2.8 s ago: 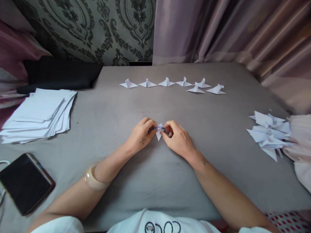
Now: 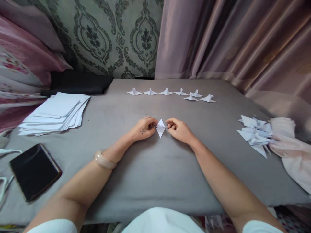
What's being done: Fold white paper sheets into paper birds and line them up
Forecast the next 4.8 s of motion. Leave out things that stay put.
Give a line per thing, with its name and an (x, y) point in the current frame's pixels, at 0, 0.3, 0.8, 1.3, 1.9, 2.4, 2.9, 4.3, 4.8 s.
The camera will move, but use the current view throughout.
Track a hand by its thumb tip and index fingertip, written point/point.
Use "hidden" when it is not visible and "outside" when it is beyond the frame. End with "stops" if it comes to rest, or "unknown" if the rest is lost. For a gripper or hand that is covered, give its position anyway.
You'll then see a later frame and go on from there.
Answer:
left hand: (152, 129)/(159, 126) (149, 126)/(156, 122) (160, 126)/(159, 126) (158, 126)/(156, 128) (150, 127)/(157, 122) (163, 127)/(161, 124) stops
right hand: (170, 130)/(165, 124) (171, 126)/(168, 123) (165, 128)/(164, 127) (165, 127)/(164, 129) (171, 126)/(167, 123) (168, 128)/(166, 125) (168, 126)/(167, 124) (166, 124)/(166, 127) (164, 124)/(166, 128)

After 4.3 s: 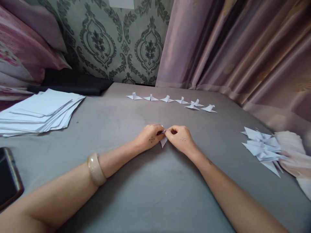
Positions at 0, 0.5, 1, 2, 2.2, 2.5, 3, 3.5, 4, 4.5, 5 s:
white paper bird: (164, 137) (164, 136) (164, 137) (164, 137) (164, 137) (165, 136) (159, 132) (159, 131) (164, 132) (163, 135) (163, 137)
left hand: (164, 134)/(164, 137) (165, 135)/(165, 137) (165, 135)/(166, 136) (166, 134)/(166, 138) (166, 133)/(167, 137) (167, 133)/(166, 137) (161, 132)/(158, 127) (152, 124)/(159, 124) (158, 132)/(154, 136) (164, 136)/(164, 128) (163, 134)/(166, 133)
right hand: (167, 132)/(167, 136) (165, 131)/(168, 136) (167, 133)/(169, 136) (167, 133)/(172, 136) (168, 133)/(172, 136) (169, 131)/(174, 134) (170, 132)/(173, 135) (160, 142)/(162, 140) (177, 131)/(173, 130) (168, 136)/(165, 137) (169, 135)/(167, 133)

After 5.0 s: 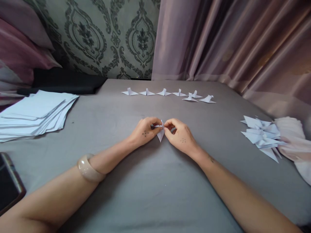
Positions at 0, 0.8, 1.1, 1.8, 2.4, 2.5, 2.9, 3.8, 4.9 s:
left hand: (160, 128)/(163, 128) (161, 127)/(165, 128) (161, 127)/(165, 129) (161, 126)/(165, 128) (162, 126)/(165, 128) (162, 126)/(165, 128) (163, 127)/(165, 129) (163, 126)/(164, 128) (157, 130)/(159, 120)

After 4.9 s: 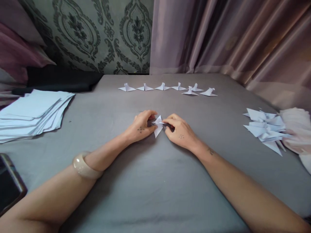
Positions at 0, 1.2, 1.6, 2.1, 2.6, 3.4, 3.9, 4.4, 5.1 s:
white paper bird: (158, 126) (158, 124) (170, 97) (171, 91) stops
left hand: (155, 126)/(157, 116) (150, 125)/(157, 126) (147, 121)/(153, 122) (147, 121)/(154, 122) (147, 121)/(154, 122) (132, 113)/(134, 113) (23, 103)/(26, 99) unknown
right hand: (169, 128)/(161, 124) (159, 128)/(159, 129) (174, 98)/(173, 101) (174, 93)/(173, 93) (172, 95)/(173, 95) (171, 120)/(167, 119) stops

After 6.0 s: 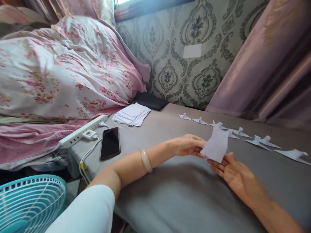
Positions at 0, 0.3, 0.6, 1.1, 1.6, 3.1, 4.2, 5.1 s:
white paper sheet: (216, 144) (208, 152) (206, 152) (204, 153) (203, 158) (205, 152) (204, 152) (213, 153)
left hand: (210, 147)/(209, 147) (202, 139)/(203, 150) (202, 136)/(207, 149) (207, 156)/(206, 152) (190, 149)/(190, 148) (195, 151)/(189, 152) (187, 157)/(186, 161) (208, 154)/(204, 155)
right hand: (226, 152)/(214, 152) (210, 159)/(209, 162) (208, 158)/(210, 165) (217, 158)/(217, 152) (220, 167)/(209, 160) (214, 159)/(220, 167) (217, 166)/(204, 161) (226, 160)/(223, 154)

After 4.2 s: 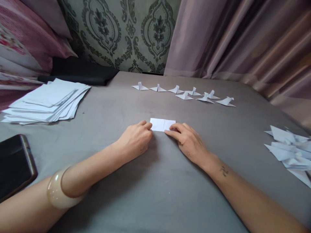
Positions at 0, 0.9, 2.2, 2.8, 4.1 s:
white paper sheet: (163, 125) (170, 123) (167, 125) (167, 127) (175, 135)
left hand: (146, 137)/(146, 142) (166, 127)/(164, 128) (162, 128)/(159, 132) (161, 130)/(164, 132) (170, 129)/(168, 135)
right hand: (176, 135)/(164, 133) (183, 126)/(180, 121) (171, 128)/(174, 134) (172, 129)/(172, 126) (173, 122)/(171, 129)

